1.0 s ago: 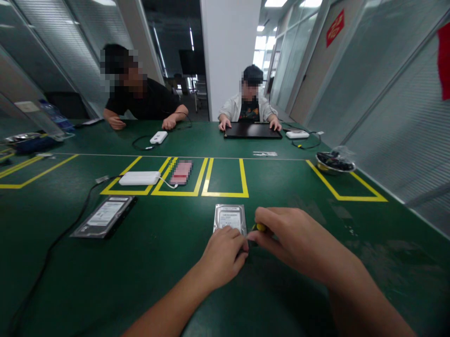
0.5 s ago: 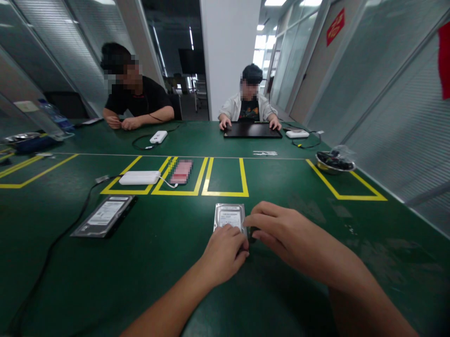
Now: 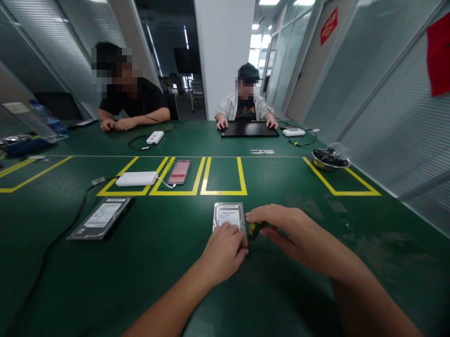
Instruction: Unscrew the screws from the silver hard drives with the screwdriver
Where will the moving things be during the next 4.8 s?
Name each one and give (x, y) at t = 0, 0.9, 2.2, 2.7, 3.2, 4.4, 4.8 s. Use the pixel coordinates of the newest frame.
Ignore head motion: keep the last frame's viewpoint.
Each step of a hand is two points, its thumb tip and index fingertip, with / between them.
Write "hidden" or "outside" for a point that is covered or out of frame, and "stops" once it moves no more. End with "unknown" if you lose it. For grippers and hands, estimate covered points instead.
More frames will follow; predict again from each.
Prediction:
yellow and black screwdriver: (253, 229) (257, 226) (255, 228) (254, 224) (281, 201) (257, 192) (256, 193)
right hand: (264, 231)/(247, 224) (256, 235)/(250, 217) (258, 230)/(251, 218) (257, 229)/(249, 213) (292, 196)/(289, 184) (254, 205)/(256, 201) (256, 206)/(254, 203)

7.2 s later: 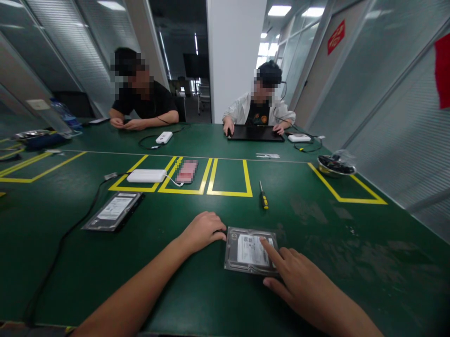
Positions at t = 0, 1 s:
silver hard drive: (252, 251) (304, 267)
left hand: (229, 238)/(225, 233) (266, 265)/(263, 266)
right hand: (270, 277)/(260, 241) (276, 277)/(278, 257)

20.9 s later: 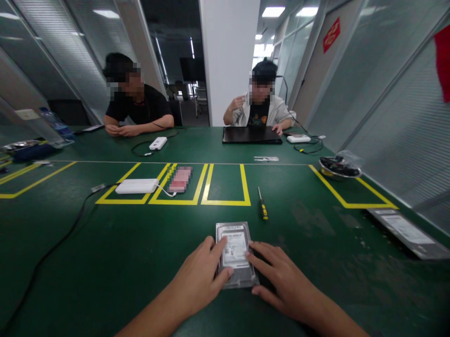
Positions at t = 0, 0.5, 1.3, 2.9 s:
left hand: (229, 268)/(229, 239) (232, 247)/(230, 228) (233, 246)/(235, 225) unknown
right hand: (258, 288)/(245, 256) (258, 286)/(248, 255) (345, 223)/(341, 218) (363, 233)/(369, 231)

